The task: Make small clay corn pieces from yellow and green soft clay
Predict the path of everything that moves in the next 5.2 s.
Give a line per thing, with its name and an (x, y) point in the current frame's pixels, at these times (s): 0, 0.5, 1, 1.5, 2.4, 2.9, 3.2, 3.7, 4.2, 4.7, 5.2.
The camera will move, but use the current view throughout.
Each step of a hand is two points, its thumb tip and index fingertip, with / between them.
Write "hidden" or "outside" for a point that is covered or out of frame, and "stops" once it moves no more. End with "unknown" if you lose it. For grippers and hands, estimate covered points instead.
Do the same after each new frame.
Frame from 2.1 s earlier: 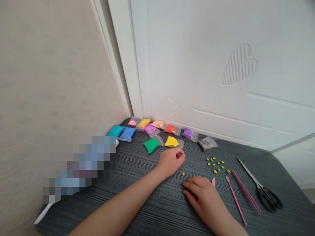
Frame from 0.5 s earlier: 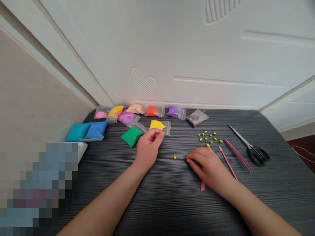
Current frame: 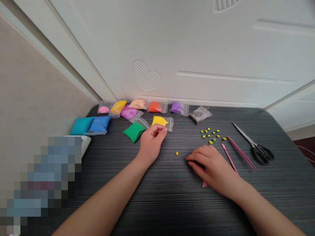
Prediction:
tiny green clay bit: (179, 176) (178, 176) (182, 159) (186, 145) stops
left hand: (166, 129)/(167, 132) (167, 130)/(168, 132) (167, 130)/(167, 132) (167, 130)/(167, 133) (168, 131)/(168, 133) (168, 131)/(169, 133) (168, 131)/(169, 133) (169, 131)/(169, 134) (170, 133)/(171, 136) (169, 139)/(169, 141) (170, 138)/(170, 140)
right hand: (193, 164)/(187, 162) (182, 180)/(181, 177) (181, 169)/(179, 167) (190, 145)/(188, 145) (193, 158)/(188, 156) (189, 157)/(187, 157) (189, 159)/(187, 156) (193, 159)/(187, 155) (197, 161)/(190, 158) (206, 166)/(194, 162) (210, 165)/(198, 161)

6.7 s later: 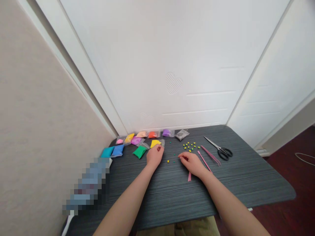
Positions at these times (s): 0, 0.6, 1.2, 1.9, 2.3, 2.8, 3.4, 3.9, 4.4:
right hand: (182, 158)/(178, 158) (182, 157)/(177, 158) (181, 158)/(177, 158) (178, 161)/(173, 158) (179, 166)/(171, 163) (178, 168)/(172, 163) (178, 170)/(172, 165) (178, 166)/(174, 160) (176, 163)/(174, 161)

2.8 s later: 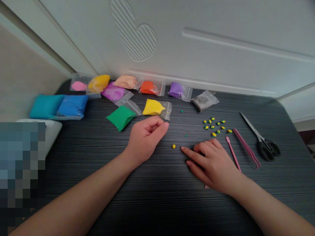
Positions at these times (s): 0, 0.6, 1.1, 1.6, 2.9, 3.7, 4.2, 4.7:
small green clay leaf piece: (181, 149) (179, 156) (185, 147) (184, 152) (187, 155) (188, 155) (185, 156) (185, 156)
right hand: (192, 166)/(182, 152) (191, 170)/(181, 156) (193, 162)/(186, 148) (190, 158)/(185, 151) (193, 158)/(187, 154) (197, 161)/(189, 158) (196, 162)/(185, 156) (195, 164)/(185, 157)

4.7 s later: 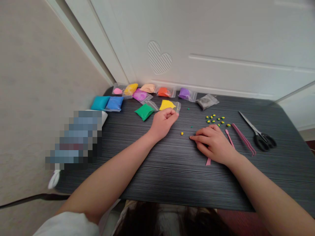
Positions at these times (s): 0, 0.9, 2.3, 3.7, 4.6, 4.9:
small green clay leaf piece: (190, 138) (193, 136) (196, 137) (283, 74) hidden hidden
left hand: (179, 114)/(177, 120) (178, 115)/(177, 120) (178, 115)/(177, 117) (211, 56)/(211, 57) unknown
right hand: (197, 143)/(190, 140) (197, 141)/(193, 138) (199, 139)/(197, 139) (283, 86)/(294, 76) unknown

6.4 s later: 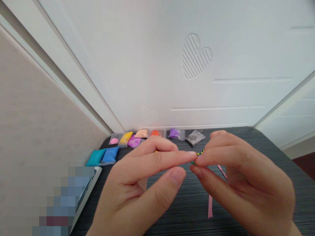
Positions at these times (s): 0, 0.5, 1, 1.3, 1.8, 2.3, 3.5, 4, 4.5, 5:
small green clay leaf piece: (193, 163) (197, 165) (201, 168) (200, 179) (199, 177) (200, 178) (197, 175) (201, 174) (201, 173) (200, 182)
left hand: (181, 169)/(197, 157) (185, 170)/(199, 161) (189, 179)/(205, 168) (192, 183)/(208, 178) (189, 175)/(204, 174) (190, 182)/(206, 179) (189, 175)/(202, 175) (188, 176)/(205, 169) (188, 177)/(203, 164) (198, 190)/(206, 176)
right hand: (199, 172)/(197, 168) (201, 173)/(203, 167) (203, 171)/(206, 163) (205, 180)/(207, 171) (203, 186)/(205, 171) (206, 180)/(207, 169) (205, 186)/(206, 171) (208, 183)/(208, 174) (208, 184)/(211, 183) (217, 187)/(213, 191)

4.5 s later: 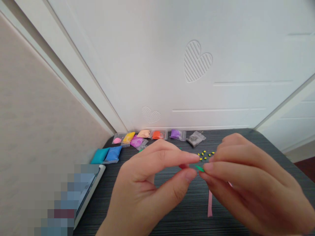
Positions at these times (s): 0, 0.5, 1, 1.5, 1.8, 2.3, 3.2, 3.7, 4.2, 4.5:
small green clay leaf piece: (199, 168) (198, 175) (199, 174) (201, 173) (212, 163) (219, 157) (259, 207) (239, 235) (217, 202) (220, 198)
left hand: (188, 172)/(201, 160) (197, 182)/(203, 170) (198, 178)/(204, 170) (198, 176)/(206, 174) (185, 153)/(187, 151) (177, 180)/(179, 177) (200, 182)/(198, 170) unknown
right hand: (206, 179)/(208, 177) (213, 181)/(209, 183) (207, 192)/(204, 179) (204, 186)/(205, 177) (215, 170)/(217, 167) (224, 166)/(230, 161) (262, 219)/(267, 211) outside (221, 207)/(221, 204) (222, 207)/(222, 201)

